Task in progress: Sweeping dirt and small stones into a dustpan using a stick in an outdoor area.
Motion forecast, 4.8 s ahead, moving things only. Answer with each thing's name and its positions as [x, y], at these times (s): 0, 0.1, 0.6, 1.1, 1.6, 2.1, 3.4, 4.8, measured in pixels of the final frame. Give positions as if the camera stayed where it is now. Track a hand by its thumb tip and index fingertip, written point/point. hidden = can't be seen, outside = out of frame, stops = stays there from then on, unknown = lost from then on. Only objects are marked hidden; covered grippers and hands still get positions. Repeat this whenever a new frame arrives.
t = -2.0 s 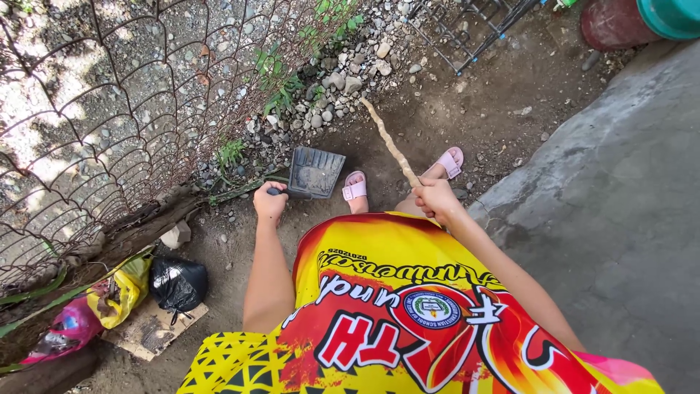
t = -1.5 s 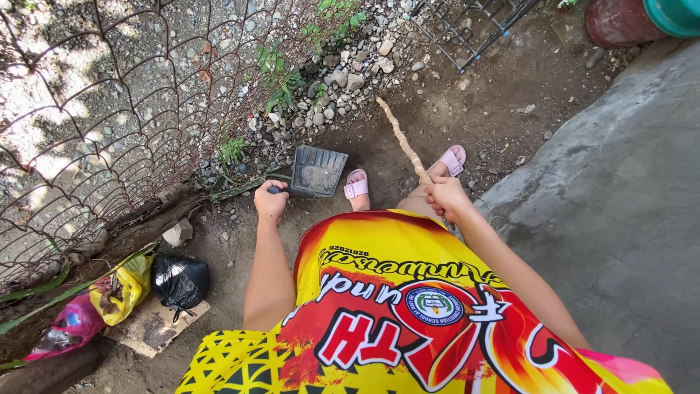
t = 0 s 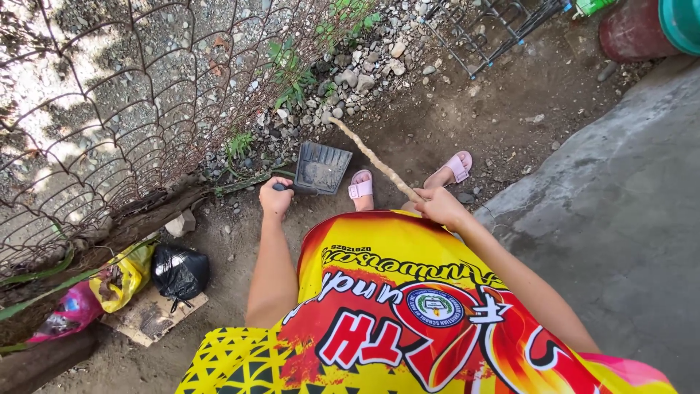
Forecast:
dark gray long-handled dustpan: [319, 171] [319, 171] [314, 177] [316, 175] [315, 179] [312, 178] [315, 173] [339, 156]
knobby wooden stick: [386, 171] [388, 173] [389, 162] [390, 155] [379, 166] [379, 170] [399, 156] [411, 154]
left hand: [291, 192]/[288, 185] [289, 194]/[286, 188] [287, 199]/[285, 193] [289, 201]/[285, 194] [287, 200]/[283, 193] [286, 200]/[282, 194] [287, 198]/[283, 191] [317, 177]/[317, 172]
right hand: [415, 206]/[409, 193] [413, 204]/[408, 195] [416, 192]/[411, 179] [416, 181]/[410, 180] [410, 201]/[407, 184] [405, 193]/[400, 186] [423, 182]/[418, 175] [437, 197]/[435, 182]

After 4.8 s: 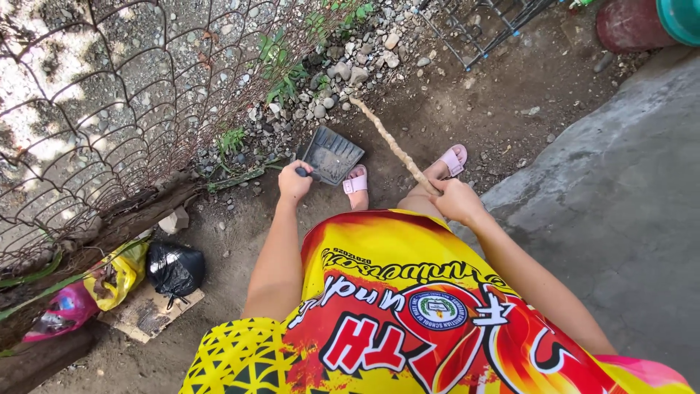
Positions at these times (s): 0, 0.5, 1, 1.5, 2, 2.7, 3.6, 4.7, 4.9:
dark gray long-handled dustpan: [330, 156] [346, 137] [341, 139] [342, 137] stops
left hand: [308, 178]/[308, 173] [326, 160]/[326, 154] [330, 167]/[330, 162] [330, 171]/[332, 165] [331, 170]/[329, 164] [332, 172]/[331, 166] [333, 171]/[331, 165] [340, 163]/[336, 160] [345, 161]/[341, 157]
right hand: [429, 199]/[428, 183] [433, 191]/[427, 178] [434, 195]/[426, 180] [429, 199]/[429, 192] [431, 200]/[424, 186] [439, 183]/[431, 173] [438, 195]/[426, 178] [434, 187]/[423, 171] [441, 192]/[428, 175]

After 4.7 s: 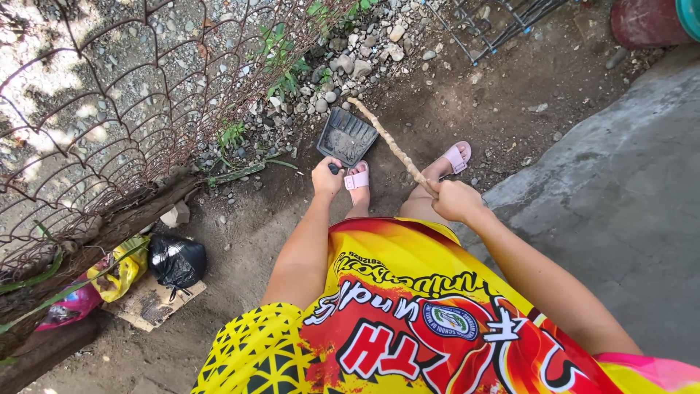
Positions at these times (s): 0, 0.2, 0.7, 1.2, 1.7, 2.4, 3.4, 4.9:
knobby wooden stick: [401, 155] [403, 157] [412, 164] [405, 165] [410, 160] [402, 177] [408, 167] [407, 180]
left hand: [342, 169]/[338, 166] [347, 168]/[344, 164] [344, 172]/[340, 169] [344, 175]/[339, 170] [343, 176]/[338, 172] [343, 179]/[337, 174] [343, 178]/[338, 174] [338, 186]/[334, 182]
right hand: [438, 200]/[427, 182] [445, 206]/[432, 187] [455, 203]/[444, 185] [446, 212]/[433, 194] [447, 206]/[438, 187] [441, 221]/[433, 201] [437, 215]/[434, 197] [449, 222]/[442, 202]

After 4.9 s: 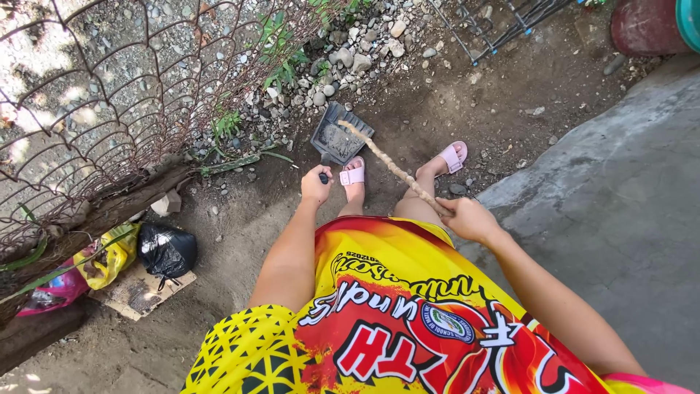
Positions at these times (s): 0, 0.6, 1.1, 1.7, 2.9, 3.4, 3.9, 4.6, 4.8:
dark gray long-handled dustpan: [340, 136] [340, 135] [341, 134] [342, 134] [342, 135] [406, 103] [461, 79] [467, 70] [466, 70]
knobby wooden stick: [402, 175] [400, 164] [409, 169] [401, 163] [413, 175] [489, 123] [524, 87] [538, 92] [540, 91]
left hand: [333, 179]/[329, 175] [334, 178]/[330, 173] [334, 177]/[330, 172] [333, 179]/[329, 174] [331, 169]/[327, 166] [380, 127]/[377, 123] [433, 99]/[429, 92] [443, 101]/[439, 94] [440, 103]/[437, 97]
right hand: [442, 219]/[436, 199] [431, 214]/[424, 194] [452, 218]/[444, 196] [437, 219]/[429, 197] [449, 226]/[447, 204] [498, 183]/[503, 163] [538, 153]/[537, 129] [565, 149]/[556, 131] [565, 151]/[559, 132]

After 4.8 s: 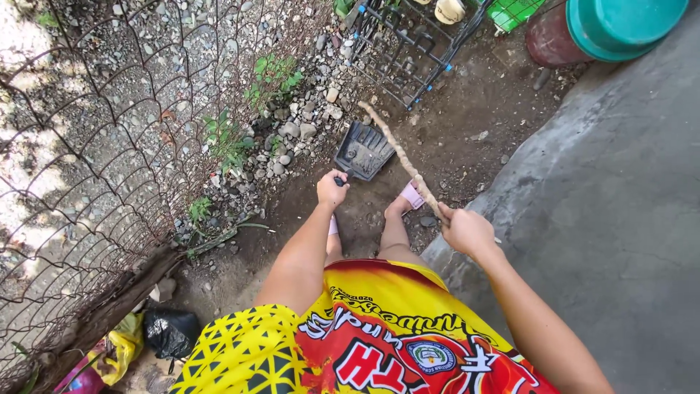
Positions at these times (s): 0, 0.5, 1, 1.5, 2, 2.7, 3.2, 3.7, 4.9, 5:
dark gray long-handled dustpan: [363, 152] [363, 152] [366, 153] [364, 153] [365, 156] [327, 184] [317, 193] [308, 200] stops
knobby wooden stick: [413, 173] [423, 181] [421, 188] [418, 191] [403, 214] [397, 190] [374, 222] [364, 205] [365, 219] [362, 212]
left hand: [349, 184]/[344, 181] [348, 185]/[343, 181] [359, 193]/[357, 190] [352, 194]/[349, 190] [350, 198]/[346, 193] [309, 220]/[306, 217] [313, 229]/[308, 225] [298, 233]/[295, 229] [306, 232]/[302, 228] [307, 233]/[302, 228]
right hand: [446, 223]/[440, 204] [462, 232]/[453, 212] [452, 242]/[445, 221] [451, 248]/[447, 223] [440, 261]/[432, 240] [422, 239]/[425, 217] [402, 266]/[401, 245] [390, 250]/[389, 236] [398, 266]/[395, 243] [394, 264]/[394, 242]

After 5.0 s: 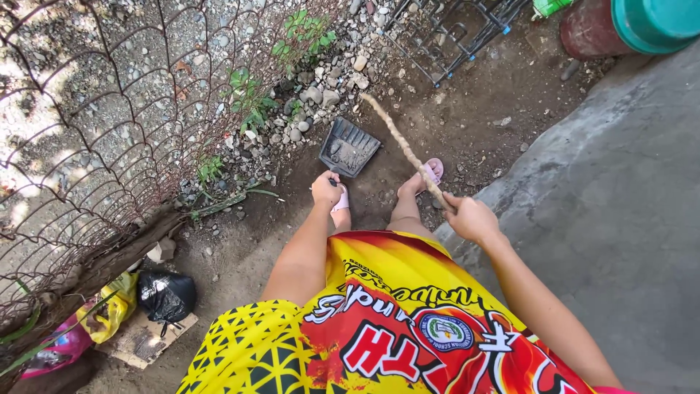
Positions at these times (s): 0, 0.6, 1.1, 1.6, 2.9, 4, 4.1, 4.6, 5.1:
dark gray long-handled dustpan: [348, 149] [351, 150] [370, 106] [371, 64] [288, 200] [266, 206] [263, 211] [258, 235] [262, 241]
knobby wooden stick: [415, 161] [414, 188] [470, 183] [460, 185] [416, 186] [375, 202] [372, 207] [377, 180] [369, 193]
left hand: [342, 187]/[337, 182] [335, 177]/[332, 171] [289, 174]/[279, 165] [280, 169]/[274, 162] [254, 218]/[256, 216] [218, 254]/[217, 249] [221, 257]/[221, 251] [224, 276]/[226, 269] [227, 284]/[229, 277]
right hand: [445, 214]/[444, 194] [457, 233]/[451, 218] [523, 258]/[513, 238] [522, 280]/[512, 256] [430, 226]/[426, 228] [395, 231]/[404, 234] [392, 232]/[399, 234] [399, 198]/[400, 196] [403, 217]/[404, 219]

